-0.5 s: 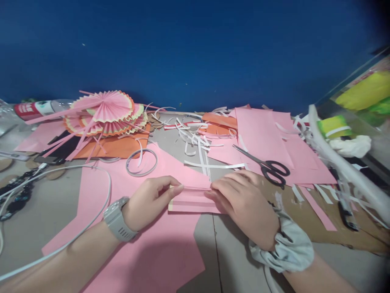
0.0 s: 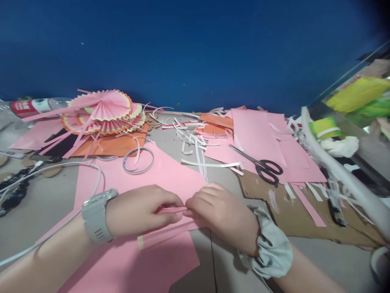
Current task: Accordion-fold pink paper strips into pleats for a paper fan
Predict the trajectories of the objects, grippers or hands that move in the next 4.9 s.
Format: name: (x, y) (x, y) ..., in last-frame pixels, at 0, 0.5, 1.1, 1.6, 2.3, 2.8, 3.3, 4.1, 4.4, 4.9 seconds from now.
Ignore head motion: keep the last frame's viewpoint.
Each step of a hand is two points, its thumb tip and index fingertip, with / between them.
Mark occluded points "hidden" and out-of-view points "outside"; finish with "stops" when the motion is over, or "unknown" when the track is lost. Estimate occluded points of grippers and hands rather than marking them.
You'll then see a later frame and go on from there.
pleated pink paper strip: (174, 224) (181, 215) (185, 217) (186, 212) (183, 219) (188, 213) (200, 189) (200, 173) (203, 169) (205, 168)
left hand: (179, 213)/(179, 219) (176, 205)/(172, 217) (194, 202)/(190, 212) (186, 206)/(179, 213) (184, 217)/(178, 217) (186, 203)/(183, 211) (180, 179)/(175, 185) (175, 162)/(183, 159) (174, 154)/(180, 155) (175, 153)/(175, 155)
right hand: (187, 212)/(188, 209) (196, 205)/(200, 206) (200, 203)/(200, 203) (198, 202)/(198, 200) (202, 207)/(199, 209) (203, 201)/(200, 204) (219, 183)/(225, 188) (230, 170)/(229, 170) (234, 166)/(234, 165) (241, 160)/(236, 165)

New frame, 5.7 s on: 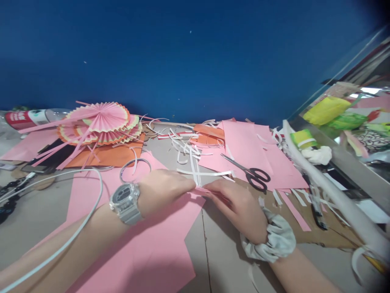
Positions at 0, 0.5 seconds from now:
left hand: (188, 187)/(191, 190) (189, 192)/(180, 199)
right hand: (211, 193)/(205, 190) (208, 188)/(213, 197)

